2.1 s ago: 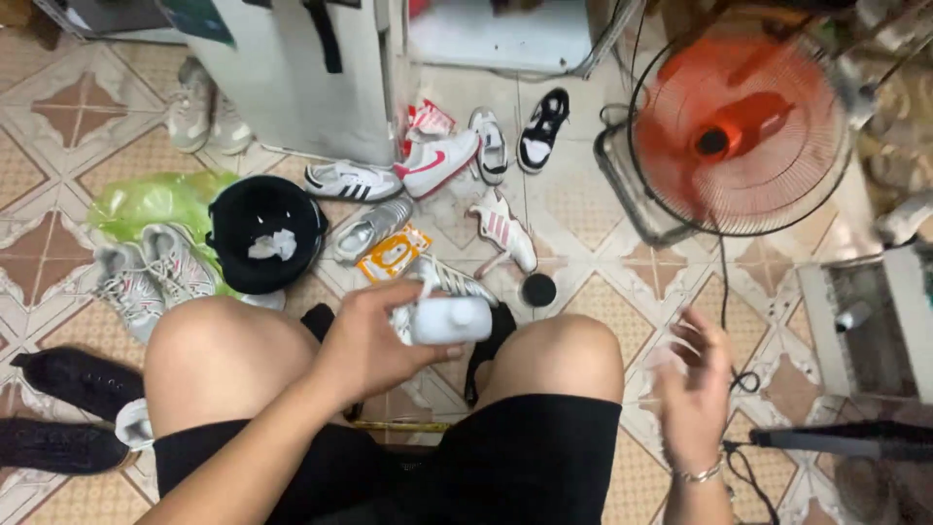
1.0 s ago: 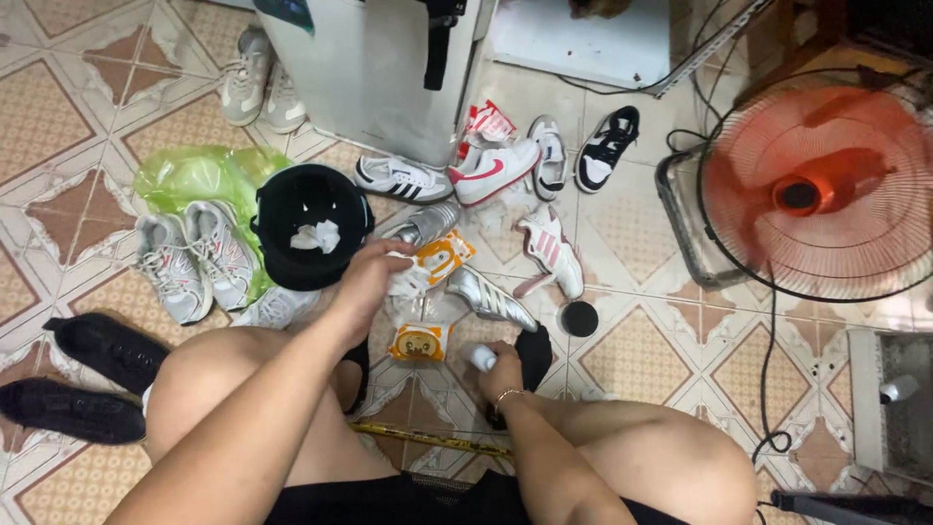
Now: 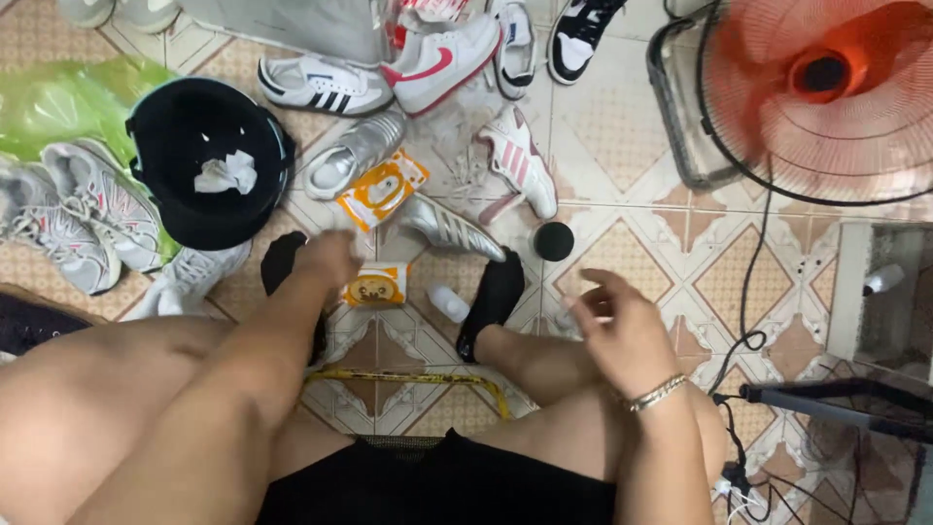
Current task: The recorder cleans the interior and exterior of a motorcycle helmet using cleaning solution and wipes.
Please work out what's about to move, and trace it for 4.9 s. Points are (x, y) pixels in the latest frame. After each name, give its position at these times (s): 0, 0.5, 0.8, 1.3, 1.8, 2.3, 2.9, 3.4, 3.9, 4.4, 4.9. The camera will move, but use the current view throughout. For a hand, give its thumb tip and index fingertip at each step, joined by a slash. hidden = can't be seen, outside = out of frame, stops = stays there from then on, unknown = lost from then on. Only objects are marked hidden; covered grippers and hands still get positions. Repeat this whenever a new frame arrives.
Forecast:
orange wet wipe pack with flip lid: (375, 286) (392, 286) (392, 259) (433, 353) outside outside outside outside outside outside outside
left hand: (369, 257)/(360, 235) (380, 306)/(377, 260) (392, 295)/(367, 255) (424, 423)/(418, 312) outside outside outside outside outside outside outside
right hand: (578, 292)/(592, 265) (505, 302)/(510, 265) (502, 306)/(510, 268) (449, 348)/(456, 284) outside/(414, 506) outside outside outside outside outside outside

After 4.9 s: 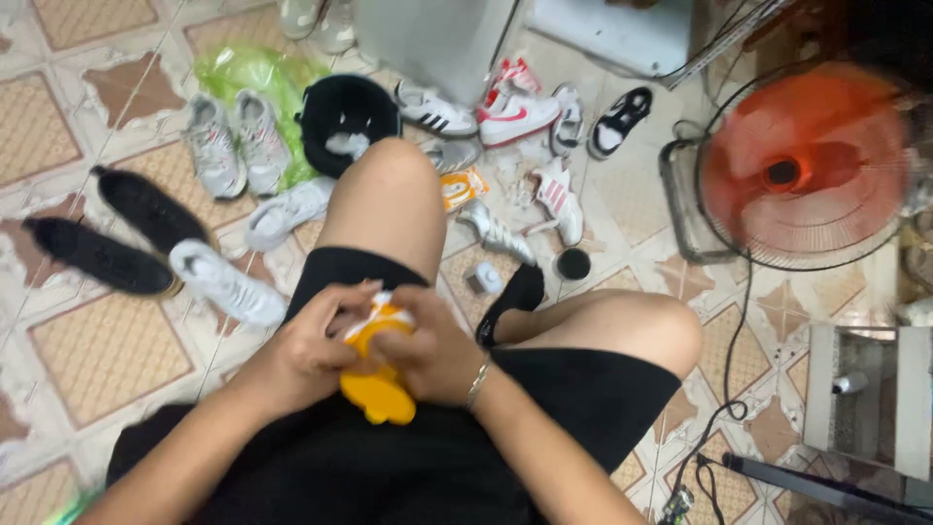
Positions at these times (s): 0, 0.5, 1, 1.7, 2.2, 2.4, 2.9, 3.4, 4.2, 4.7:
left hand: (355, 358)/(364, 359) (282, 367)/(329, 348) (347, 331)/(346, 323) (353, 338)/(347, 329) (353, 337)/(355, 313) (353, 335)/(359, 316) (360, 323)/(348, 315) (363, 340)/(355, 319) (361, 341)/(356, 331) (350, 332)/(355, 325)
right hand: (386, 358)/(379, 346) (382, 344)/(403, 285) (370, 355)/(392, 279) (370, 326)/(378, 270) (381, 319)/(394, 293) (387, 317)/(401, 292) (374, 326)/(385, 303) (391, 313)/(397, 301) (385, 310)/(383, 300) (380, 305)/(380, 301)

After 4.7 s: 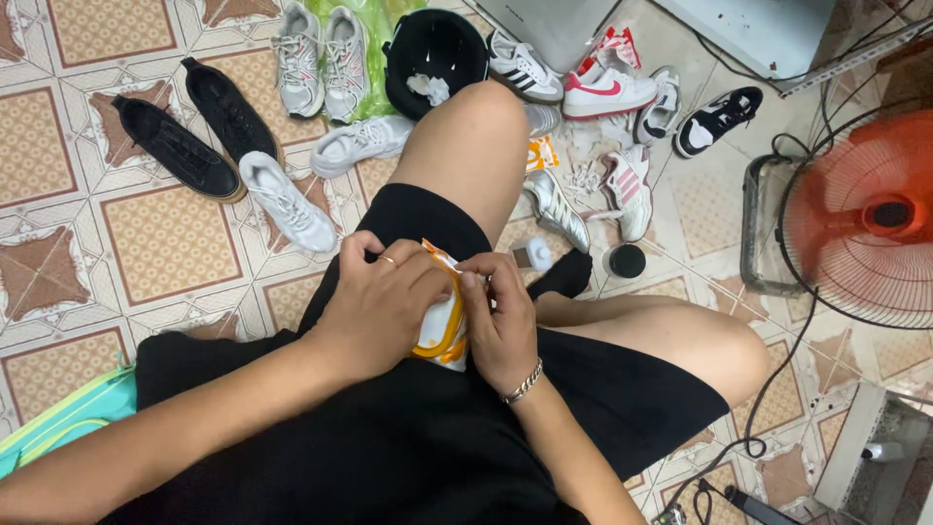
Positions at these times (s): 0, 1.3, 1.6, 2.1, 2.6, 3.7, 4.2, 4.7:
orange wet wipe pack with flip lid: (442, 309) (439, 304) (439, 300) (434, 305) (418, 308) (440, 346) (459, 266) (443, 225)
white wet wipe: hidden hidden hidden hidden (451, 343) (702, 333) (719, 270) (683, 264)
left hand: (432, 292)/(437, 287) (413, 383)/(424, 378) (419, 380)/(420, 369) (421, 380)/(423, 368) (431, 377)/(430, 359) (497, 367)/(520, 290) (543, 230)/(520, 218) (449, 83)/(445, 63)
right hand: (466, 274)/(465, 269) (440, 321)/(446, 295) (449, 318)/(444, 301) (461, 334)/(445, 314) (453, 335)/(462, 337) (754, 346)/(742, 324) (741, 265)/(745, 247) (697, 264)/(694, 253)

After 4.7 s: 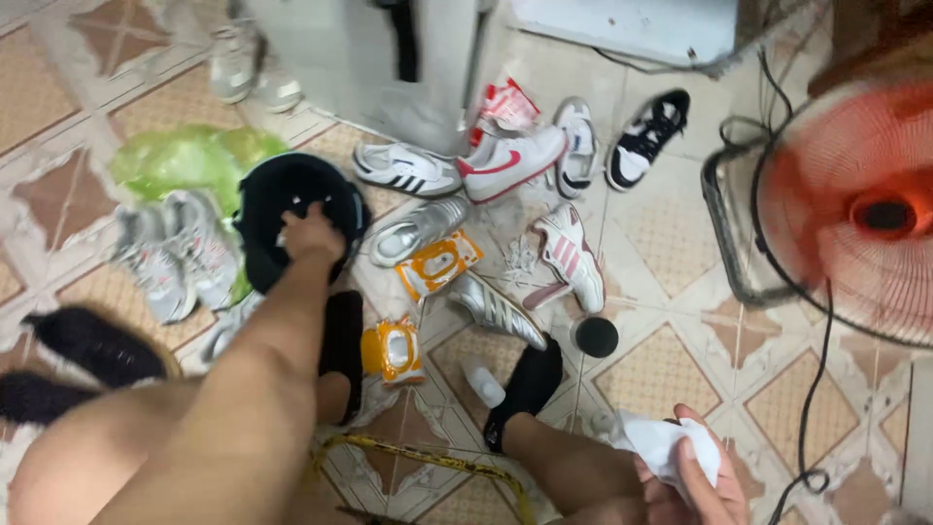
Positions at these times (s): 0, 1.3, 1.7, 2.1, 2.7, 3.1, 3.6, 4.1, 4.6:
black helmet with light blue trim: (299, 211) (299, 211) (301, 231) (328, 228) outside outside outside outside outside
white wet wipe: (668, 445) (663, 439) (682, 453) (691, 456) outside outside outside outside outside
left hand: (331, 226)/(318, 204) (388, 219)/(393, 226) (303, 264)/(323, 257) (311, 288)/(291, 283) outside outside outside outside outside
right hand: (685, 452)/(678, 417) (692, 437)/(674, 402) (720, 459)/(692, 417) (720, 461)/(700, 418) outside outside outside outside outside

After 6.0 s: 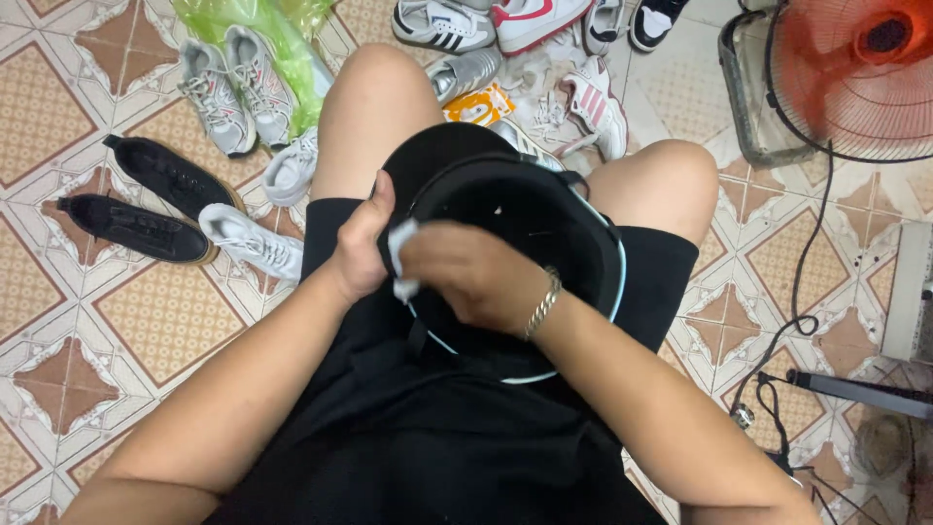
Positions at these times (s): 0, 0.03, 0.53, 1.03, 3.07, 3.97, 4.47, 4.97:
black helmet with light blue trim: (503, 251) (504, 250) (501, 258) (495, 252) (378, 284) (467, 221) (463, 223) (460, 226)
white wet wipe: (402, 257) (405, 262) (477, 233) (522, 182) (595, 268) (600, 134) (495, 119) (528, 111)
white cleaner bottle with brush head: hidden hidden hidden hidden (617, 262) (523, 131) (463, 94) (504, 81)
left hand: (381, 174)/(442, 186) (379, 172)/(442, 182) (377, 178)/(433, 168) (378, 177)/(429, 164) (285, 242)/(318, 249) (345, 136)/(401, 141) (350, 142)/(396, 143) (354, 140)/(395, 142)
right hand: (448, 236)/(424, 224) (446, 252)/(418, 242) (479, 259)/(468, 249) (544, 178)/(532, 155) (598, 266)/(605, 269) (510, 149)/(548, 98) (431, 124)/(455, 76) (462, 101)/(482, 75)

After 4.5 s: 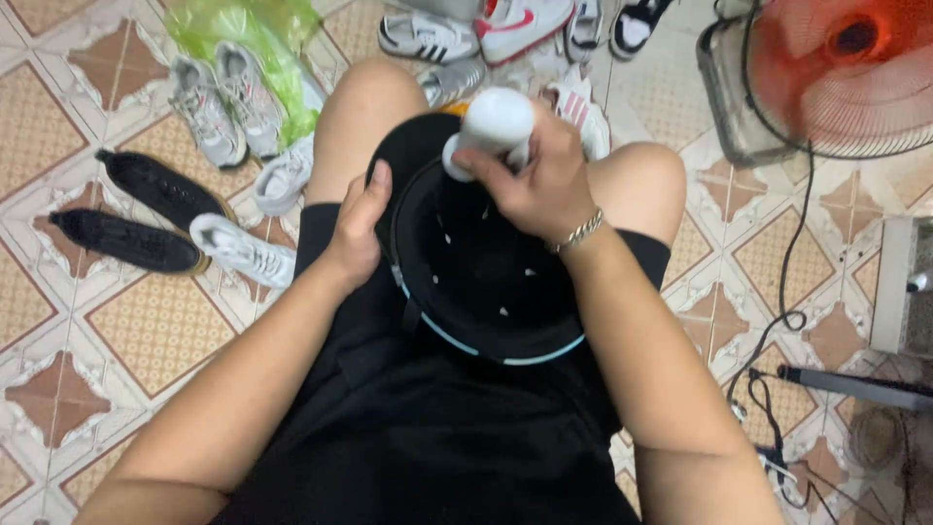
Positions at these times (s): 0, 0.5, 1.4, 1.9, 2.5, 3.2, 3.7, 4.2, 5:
black helmet with light blue trim: (484, 245) (483, 249) (487, 256) (483, 248) (486, 255) (496, 256) (506, 254) stops
white wet wipe: (519, 152) (548, 142) (513, 170) (565, 145) (532, 168) (518, 167) (465, 263) (502, 177) (469, 261)
white cleaner bottle with brush head: (490, 130) (526, 116) (492, 138) (549, 113) (511, 136) (495, 137) (428, 239) (477, 146) (433, 240)
left hand: (378, 173)/(419, 171) (385, 172)/(420, 171) (388, 175)/(418, 173) (414, 223)/(423, 176) (416, 225)/(413, 181) (366, 178)/(405, 203) (371, 172)/(402, 195) (377, 173)/(404, 200) (379, 170)/(405, 196)
right hand: (460, 157)/(482, 113) (487, 135)/(505, 110) (473, 146)/(494, 118) (499, 129)/(523, 110) (470, 164)/(488, 140) (448, 190)/(463, 162) (420, 230)/(428, 197) (433, 204)/(446, 175) (419, 251)/(429, 214)

